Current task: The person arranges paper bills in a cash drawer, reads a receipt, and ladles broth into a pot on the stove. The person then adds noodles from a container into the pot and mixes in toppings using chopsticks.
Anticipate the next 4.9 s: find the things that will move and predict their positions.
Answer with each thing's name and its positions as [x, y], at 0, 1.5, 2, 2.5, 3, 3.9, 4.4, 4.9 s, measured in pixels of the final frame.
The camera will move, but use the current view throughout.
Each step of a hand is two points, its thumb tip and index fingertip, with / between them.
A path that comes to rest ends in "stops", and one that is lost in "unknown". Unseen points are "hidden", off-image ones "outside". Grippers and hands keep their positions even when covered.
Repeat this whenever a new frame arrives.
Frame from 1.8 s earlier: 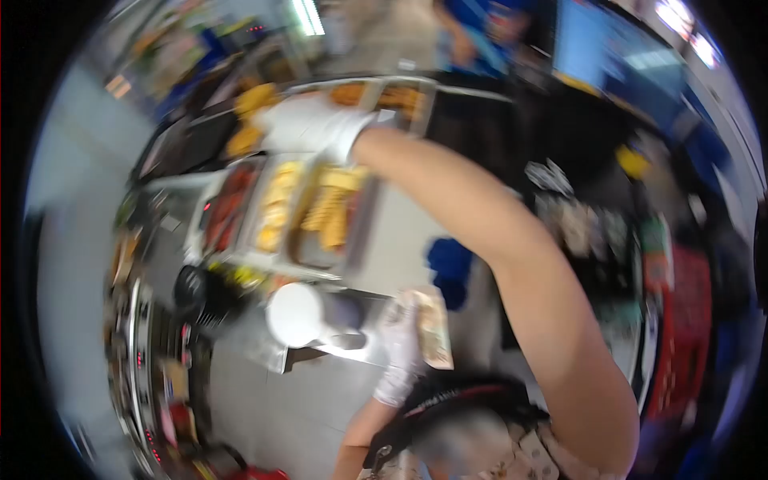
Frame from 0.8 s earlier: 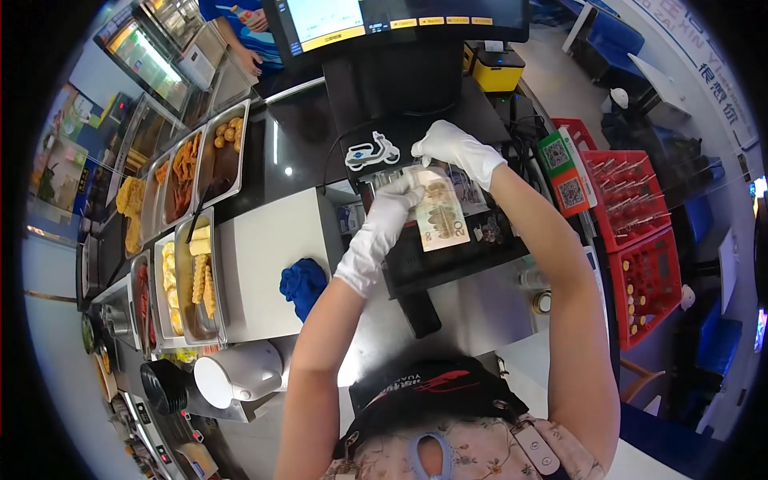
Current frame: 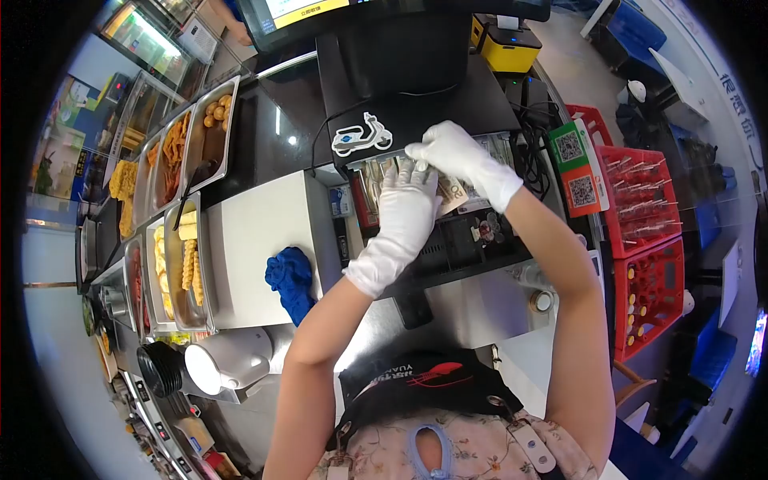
green banknotes: [499, 154] [496, 172] [485, 174] [465, 171] [467, 174] [432, 177] [388, 178] [265, 85]
left hand: [438, 196]/[431, 173] [490, 135]/[482, 124] [476, 162]/[474, 163] [447, 169]/[439, 142] [457, 174]/[450, 159] [427, 182]/[426, 176] [388, 194]/[384, 175] [255, 87]/[250, 85]
right hand: [410, 152]/[424, 159] [510, 181]/[512, 165] [518, 170]/[516, 146] [528, 175]/[523, 160] [517, 174]/[517, 158] [459, 205]/[452, 181] [503, 158]/[505, 137] [438, 282]/[447, 233]

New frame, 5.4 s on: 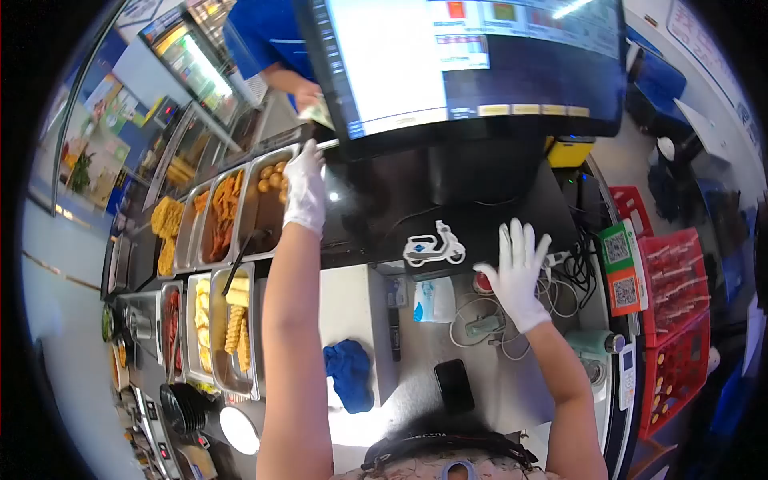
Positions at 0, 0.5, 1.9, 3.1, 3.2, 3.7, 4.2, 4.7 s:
white paper receipt: hidden hidden hidden outside outside [159, 432] [145, 383] [145, 375]
blue cloth: [348, 374] [348, 374] [328, 382] [213, 471] [213, 471] hidden hidden hidden
left hand: [309, 140]/[315, 142] [352, 342]/[336, 320] [356, 362]/[328, 347] outside outside/[197, 479] [149, 429]/[150, 426] [138, 377]/[138, 376] [141, 375]/[139, 371]
right hand: [478, 271]/[499, 229] [586, 129]/[591, 117] [568, 241]/[569, 210] outside outside/[193, 478] [161, 441]/[159, 436] [144, 389]/[141, 380] [138, 370]/[136, 360]

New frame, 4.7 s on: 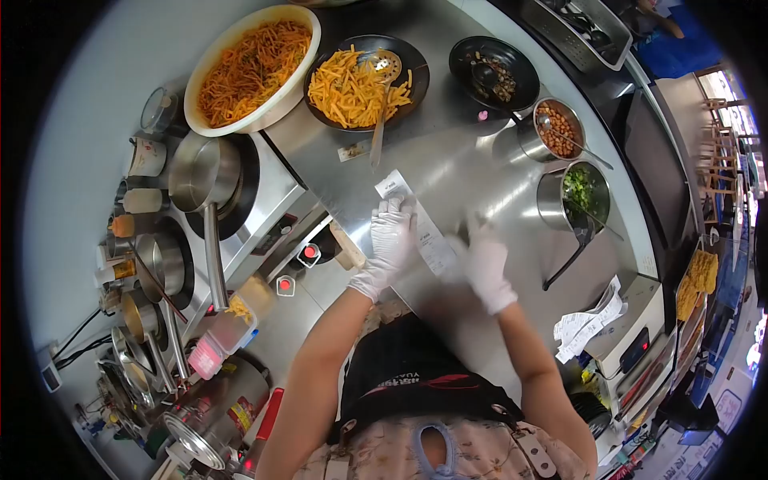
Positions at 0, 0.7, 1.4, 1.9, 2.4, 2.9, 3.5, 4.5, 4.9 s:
white paper receipt: [419, 226] [411, 214] [406, 208] [409, 217] stops
black bowl: [594, 415] [594, 415] [594, 415] [594, 415] [582, 422] [565, 373] [469, 275] stops
left hand: [412, 219]/[410, 202] [403, 203]/[403, 186] [396, 232]/[408, 208] [419, 275]/[427, 265] [425, 288]/[427, 272] [409, 280]/[427, 268] [409, 294]/[418, 278] [346, 431]/[342, 428] [353, 434]/[350, 430]
right hand: [453, 231]/[468, 203] [471, 124]/[475, 119] [432, 250]/[436, 214] [476, 328]/[488, 308] [570, 446]/[567, 452] [571, 409]/[575, 405] [512, 359]/[515, 347] [639, 426]/[646, 423] [660, 420]/[664, 418]

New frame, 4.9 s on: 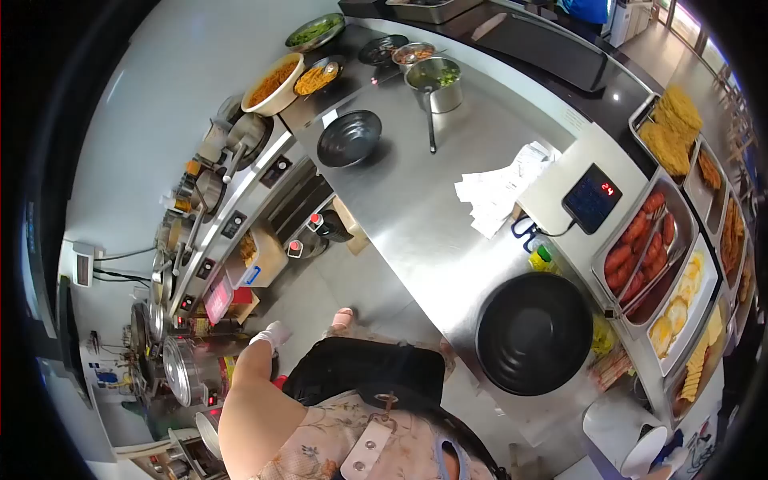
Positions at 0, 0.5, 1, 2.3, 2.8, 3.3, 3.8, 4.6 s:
blue cloth: [693, 427] [700, 405] [413, 215] [269, 206] [269, 206] [269, 206] [269, 206] hidden
long brown chopsticks: hidden hidden [199, 197] [199, 197] [181, 204] [172, 235] stops
steel saucepan: [209, 190] [209, 190] [209, 190] [209, 190] [209, 190] [209, 190] [208, 190] [147, 269]
left hand: [282, 340]/[283, 340] [295, 325]/[297, 326] [250, 346]/[254, 348] [163, 276]/[168, 278] [150, 267]/[155, 265] [150, 278]/[155, 275] [191, 227]/[195, 228] [144, 309]/[148, 305]

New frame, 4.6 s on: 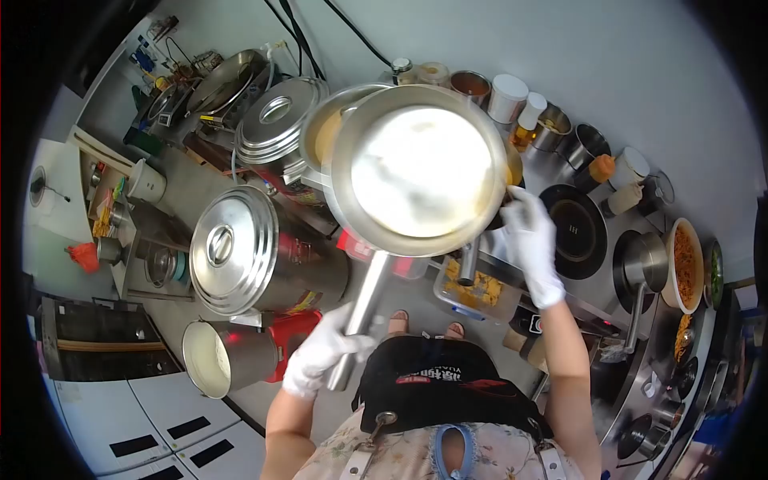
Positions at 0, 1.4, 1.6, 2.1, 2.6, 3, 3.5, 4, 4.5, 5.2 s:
steel saucepan: [416, 170] [315, 226] [304, 217] [268, 185] [259, 182] [268, 177] [267, 174] [257, 168] [264, 154] [286, 150]
long steel ladle: hidden [367, 156] [380, 148] [392, 152] [379, 141] [387, 147] [386, 149] [361, 165] [311, 147] [284, 166]
left hand: [374, 342]/[379, 318] [295, 326]/[298, 319] [290, 317]/[293, 310] [270, 280]/[273, 274] [265, 270]/[268, 266] [270, 268]/[272, 263] [268, 263]/[270, 259] [260, 253]/[261, 249] [262, 230]/[263, 231] [276, 218]/[280, 223]
right hand: [507, 211]/[517, 189] [399, 212]/[406, 183] [411, 207]/[419, 178] [412, 202]/[425, 183] [403, 191]/[407, 179] [415, 201]/[422, 171] [402, 195]/[410, 184] [402, 175]/[387, 185] [361, 179]/[349, 182] [319, 232]/[323, 222]

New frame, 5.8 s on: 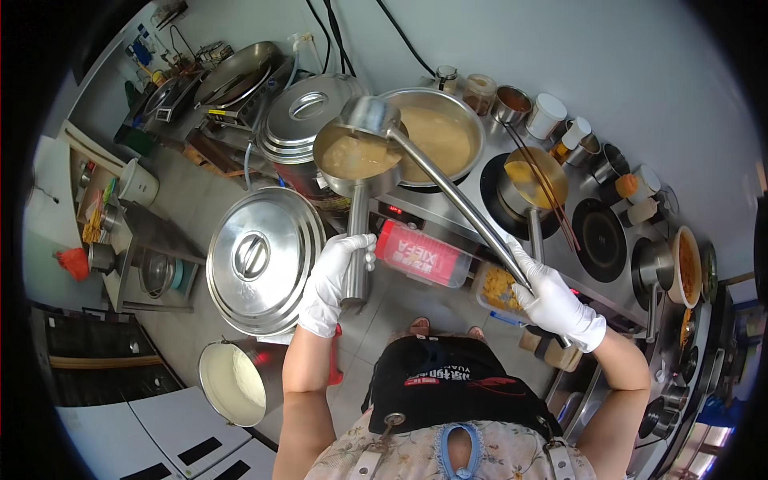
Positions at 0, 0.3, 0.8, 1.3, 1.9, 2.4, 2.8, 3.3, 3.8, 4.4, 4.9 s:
steel saucepan: [359, 154] [353, 155] [348, 157] [359, 153] [363, 153] [371, 126] [523, 141] [604, 225] [589, 225] stops
long steel ladle: [451, 192] [495, 159] [476, 173] [480, 150] [477, 158] [469, 182] [470, 203] stops
left hand: [370, 236]/[376, 240] [365, 239]/[369, 241] [359, 240]/[361, 243] [368, 231]/[372, 235] [365, 234]/[371, 237] [388, 250]/[393, 246] [570, 295]/[559, 280] [624, 306]/[618, 304] [606, 295]/[602, 293] [606, 286]/[599, 292] [516, 336]/[509, 346]
right hand: [521, 285]/[514, 237] [545, 262]/[543, 220] [511, 232]/[510, 204] [540, 242]/[529, 206] [534, 243]/[520, 218] [474, 235]/[484, 211] [527, 315]/[522, 290] [578, 357]/[571, 357] [561, 340]/[553, 341] [567, 298]/[558, 297] [563, 294]/[561, 293]

